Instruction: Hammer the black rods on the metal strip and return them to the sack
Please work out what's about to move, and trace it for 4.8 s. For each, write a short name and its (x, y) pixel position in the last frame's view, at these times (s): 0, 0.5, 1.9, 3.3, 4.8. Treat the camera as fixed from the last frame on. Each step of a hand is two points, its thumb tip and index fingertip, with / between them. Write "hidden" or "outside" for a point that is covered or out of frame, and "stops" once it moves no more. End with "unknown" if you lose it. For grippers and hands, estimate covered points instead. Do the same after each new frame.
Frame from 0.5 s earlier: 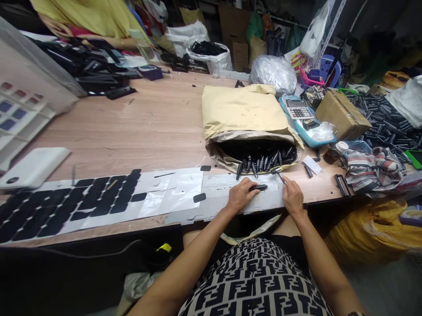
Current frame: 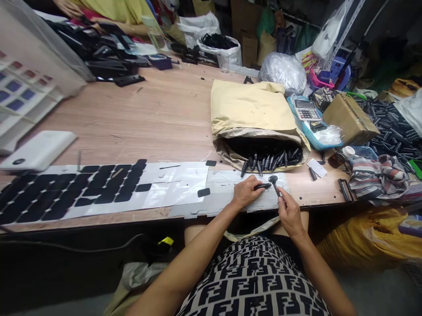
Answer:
small metal hammer: (280, 197) (272, 199) (284, 192) (285, 193) (268, 200)
black rod: (245, 168) (245, 168) (245, 168) (258, 185) (256, 185)
right hand: (280, 199)/(276, 187) (275, 201)/(269, 190) (284, 193)/(282, 184) (284, 193)/(282, 184) (270, 200)/(265, 190)

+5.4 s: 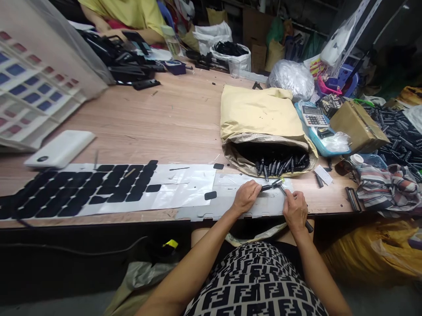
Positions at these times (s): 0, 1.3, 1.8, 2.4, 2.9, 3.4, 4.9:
small metal hammer: (289, 198) (287, 200) (289, 202) (284, 205) (278, 206) (290, 197) (293, 199)
black rod: hidden (260, 170) (263, 191) (265, 192) (265, 191) (267, 192) hidden
left hand: (260, 186)/(258, 195) (261, 163)/(254, 167) (263, 193)/(264, 189) (265, 195)/(265, 191) (266, 194)/(266, 192) (266, 193)/(266, 191) (259, 175)/(258, 176)
right hand: (289, 198)/(286, 190) (286, 199)/(285, 192) (286, 199)/(285, 191) (286, 206)/(281, 197) (279, 207)/(274, 197) (290, 198)/(287, 190) (292, 198)/(291, 190)

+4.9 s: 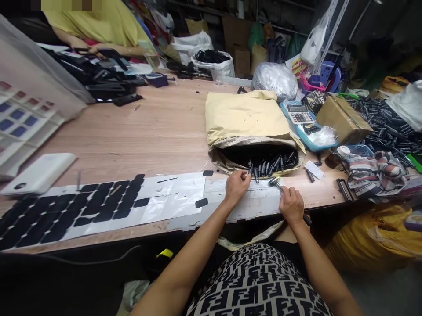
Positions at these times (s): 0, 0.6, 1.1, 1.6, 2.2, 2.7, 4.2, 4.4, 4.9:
small metal hammer: (286, 195) (285, 195) (286, 194) (273, 201) (283, 195) (285, 195) (284, 196) (284, 196) (276, 202)
black rod: (250, 169) (254, 188) (260, 191) (257, 191) (261, 188) (258, 187) hidden hidden hidden
black rod: hidden (252, 175) (252, 175) (252, 175) (252, 175) (252, 175) (249, 179) (256, 190) (258, 191)
left hand: (249, 176)/(248, 176) (252, 192)/(251, 189) (257, 193)/(258, 189) (258, 193)/(258, 189) (256, 189)/(257, 190) (249, 184)/(249, 196) (250, 182)/(248, 180) (256, 192)/(256, 187) (258, 193)/(259, 189)
right hand: (285, 194)/(283, 187) (285, 194)/(283, 187) (286, 195)/(282, 186) (274, 201)/(269, 193) (283, 195)/(279, 187) (285, 195)/(281, 187) (284, 195)/(281, 188) (284, 195)/(281, 188) (279, 201)/(274, 194)

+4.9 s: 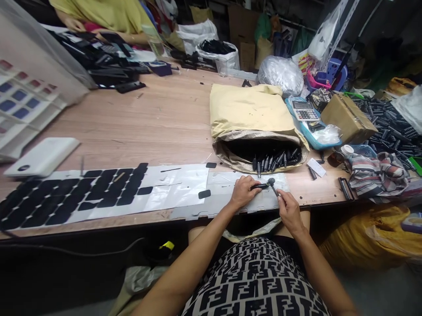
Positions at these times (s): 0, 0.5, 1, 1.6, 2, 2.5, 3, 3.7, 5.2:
small metal hammer: (279, 197) (276, 197) (284, 191) (286, 193) (285, 194) (285, 193) (286, 193) (280, 197) (286, 193)
black rod: (260, 186) (260, 185) (262, 185) (261, 182) (262, 202) hidden hidden hidden hidden
black rod: hidden hidden hidden hidden (259, 169) (259, 169) (259, 169) (261, 187) (257, 177)
left hand: (260, 188)/(261, 184) (260, 188)/(262, 184) (260, 185)/(261, 184) (256, 181)/(256, 190) (259, 198)/(258, 203) (260, 194)/(257, 193) (260, 174)/(256, 176) (262, 189)/(261, 186) (252, 176)/(255, 185)

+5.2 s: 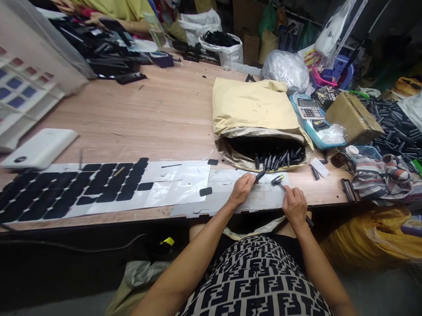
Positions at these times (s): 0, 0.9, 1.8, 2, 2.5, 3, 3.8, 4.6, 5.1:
small metal hammer: (288, 193) (288, 194) (287, 195) (288, 194) (282, 198) (278, 199) (289, 193) stops
black rod: hidden (257, 162) (260, 176) (264, 182) (264, 185) (262, 185) (266, 181) (261, 180) hidden
left hand: (255, 175)/(257, 184) (259, 228)/(258, 223) (259, 179)/(259, 176) (262, 186)/(262, 182) (263, 188)/(262, 183) (263, 187)/(262, 184) (260, 179)/(259, 185) (255, 175)/(253, 187) (258, 225)/(259, 220)
right hand: (288, 194)/(285, 186) (287, 195)/(285, 187) (286, 194)/(285, 187) (288, 193)/(286, 185) (283, 197)/(280, 187) (279, 197)/(274, 187) (289, 193)/(285, 185) stops

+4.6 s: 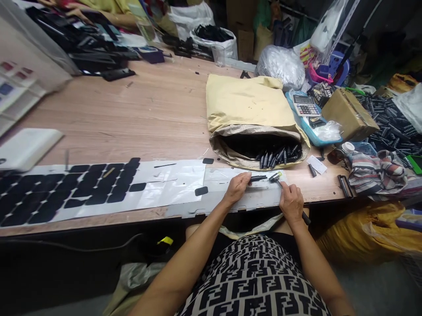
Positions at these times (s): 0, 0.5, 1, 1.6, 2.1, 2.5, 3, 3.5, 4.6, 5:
small metal hammer: (286, 190) (286, 192) (285, 193) (285, 192) (291, 192) (279, 194) (274, 195) (284, 192) (288, 192) (287, 193)
black rod: hidden hidden (261, 166) (260, 178) (262, 183) (261, 182) (259, 182) (262, 183) hidden hidden
left hand: (251, 173)/(249, 185) (255, 223)/(256, 218) (267, 169)/(260, 169) (258, 180)/(258, 178) (258, 185)/(260, 181) (260, 186)/(261, 182) (259, 185)/(261, 181) (259, 184)/(260, 181) (258, 206)/(254, 212) (260, 213)/(260, 209)
right hand: (285, 191)/(282, 182) (285, 191)/(282, 182) (284, 191)/(282, 183) (284, 191)/(282, 183) (292, 194)/(289, 189) (281, 197)/(277, 189) (277, 197)/(271, 188) (285, 193)/(281, 185) (287, 194)/(286, 186) (287, 194)/(285, 187)

